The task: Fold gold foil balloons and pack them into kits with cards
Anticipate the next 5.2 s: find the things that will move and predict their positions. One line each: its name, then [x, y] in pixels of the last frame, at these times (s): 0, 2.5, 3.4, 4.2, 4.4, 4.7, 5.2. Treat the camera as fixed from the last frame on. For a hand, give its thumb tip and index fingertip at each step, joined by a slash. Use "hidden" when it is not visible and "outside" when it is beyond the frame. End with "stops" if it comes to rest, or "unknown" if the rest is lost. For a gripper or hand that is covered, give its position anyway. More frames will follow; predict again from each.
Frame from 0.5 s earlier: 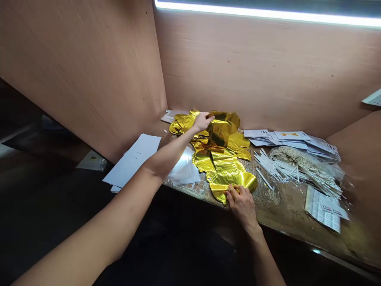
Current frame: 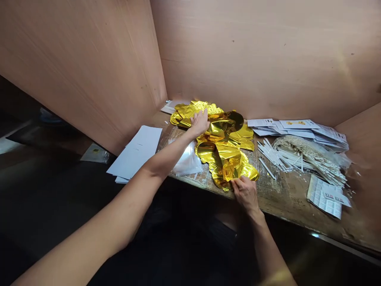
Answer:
gold foil balloon: [229, 151] [221, 139] [228, 168] [228, 184] [232, 193] [230, 182] [223, 191]
right hand: [233, 181]/[234, 186] [226, 150]/[223, 148] [231, 195]/[224, 192] [236, 188]/[236, 187] [236, 199]/[240, 192] [236, 192]/[235, 198] [224, 193]/[224, 188]

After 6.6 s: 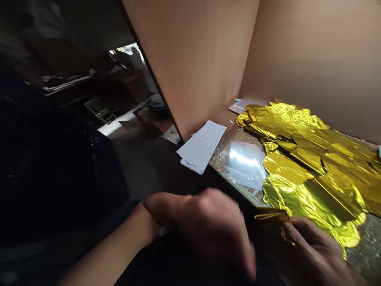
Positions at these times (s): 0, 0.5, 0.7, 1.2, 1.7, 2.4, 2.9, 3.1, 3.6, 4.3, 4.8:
white printed folding card: [202, 145] [205, 145] [201, 143] [250, 153] [298, 241] [297, 216] [282, 202] [285, 205] [278, 210] [306, 226] [302, 225]
white straw: hidden hidden hidden hidden hidden outside outside [328, 234] hidden hidden hidden

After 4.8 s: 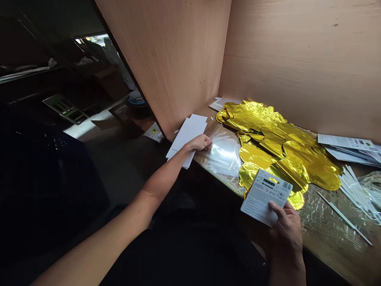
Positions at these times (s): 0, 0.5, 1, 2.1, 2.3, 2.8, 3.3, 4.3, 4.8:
white printed folding card: [266, 198] [225, 187] [244, 175] [258, 179] [260, 176] [267, 186] [284, 198] [309, 205] [309, 203]
clear plastic bag: [223, 153] [221, 159] [236, 156] [259, 150] [258, 148] [266, 173] [283, 195] [307, 204] [308, 203]
left hand: [212, 136]/[211, 137] [234, 148]/[230, 154] [245, 158]/[243, 153] [267, 160]/[266, 163] [267, 159]/[265, 160] [273, 168]/[269, 165] [289, 195]/[283, 196] unknown
right hand: [270, 200]/[270, 194] [231, 181]/[225, 177] [249, 174]/[251, 179] [265, 173]/[275, 169] [269, 185]/[267, 185] [272, 195]/[265, 202] [281, 214]/[275, 217] [298, 229]/[288, 220] [289, 220]/[284, 220]

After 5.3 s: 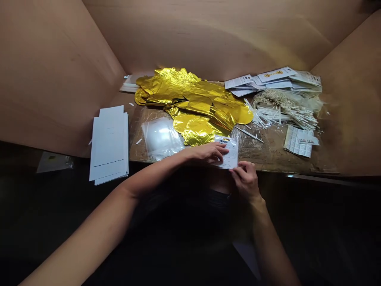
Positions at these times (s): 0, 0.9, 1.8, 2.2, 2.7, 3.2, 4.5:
white printed folding card: [227, 152] [292, 49] [302, 70] stops
clear plastic bag: [227, 152] [292, 49] [302, 70] stops
gold foil balloon: [213, 113] [216, 117] [219, 110] [226, 126] [223, 136] [219, 143] [200, 144]
right hand: [231, 169]/[232, 170] [276, 90]/[287, 86] [245, 91]/[244, 86] [231, 148]/[223, 147] [224, 150]/[223, 150] [219, 165]/[216, 165] [208, 139]/[206, 135]

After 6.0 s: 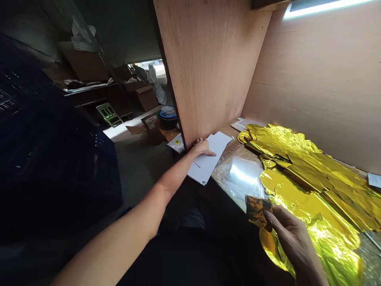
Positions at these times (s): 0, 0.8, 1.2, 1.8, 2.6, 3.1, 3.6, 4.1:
gold foil balloon: [259, 212] [258, 204] hidden hidden hidden hidden hidden hidden
white printed folding card: [208, 157] [254, 180] [284, 248] [289, 219] [276, 209] [277, 211] [273, 218] [288, 229]
white straw: hidden hidden hidden outside [376, 249] hidden hidden hidden
left hand: [216, 157]/[205, 141] [244, 167]/[260, 180] [284, 220]/[275, 225] [296, 209]/[289, 202] [276, 193]/[278, 194] [278, 195]/[272, 190] [254, 177]/[242, 168] [232, 160]/[229, 162]
right hand: [264, 212]/[261, 211] [265, 197]/[263, 203] [280, 229]/[284, 230] outside/[374, 259] [362, 223]/outside [319, 217]/[302, 220] [282, 218]/[279, 213] [296, 230]/[289, 222]

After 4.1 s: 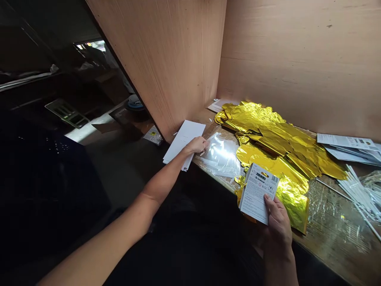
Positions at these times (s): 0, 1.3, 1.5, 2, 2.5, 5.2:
white printed folding card: [259, 193] [249, 201] [248, 203] [281, 223] [301, 226] [321, 221]
clear plastic bag: [220, 153] [246, 173] [253, 175] [298, 200] [314, 222] [327, 222]
left hand: [210, 143]/[207, 146] [247, 183]/[245, 164] [254, 188]/[249, 173] [300, 215]/[296, 209] [319, 228]/[307, 218] [301, 223]/[309, 232]
right hand: [264, 193]/[259, 187] [256, 200]/[254, 202] [255, 202]/[259, 195] [294, 228]/[307, 225] [294, 244]/[284, 249] [306, 242]/[300, 236]

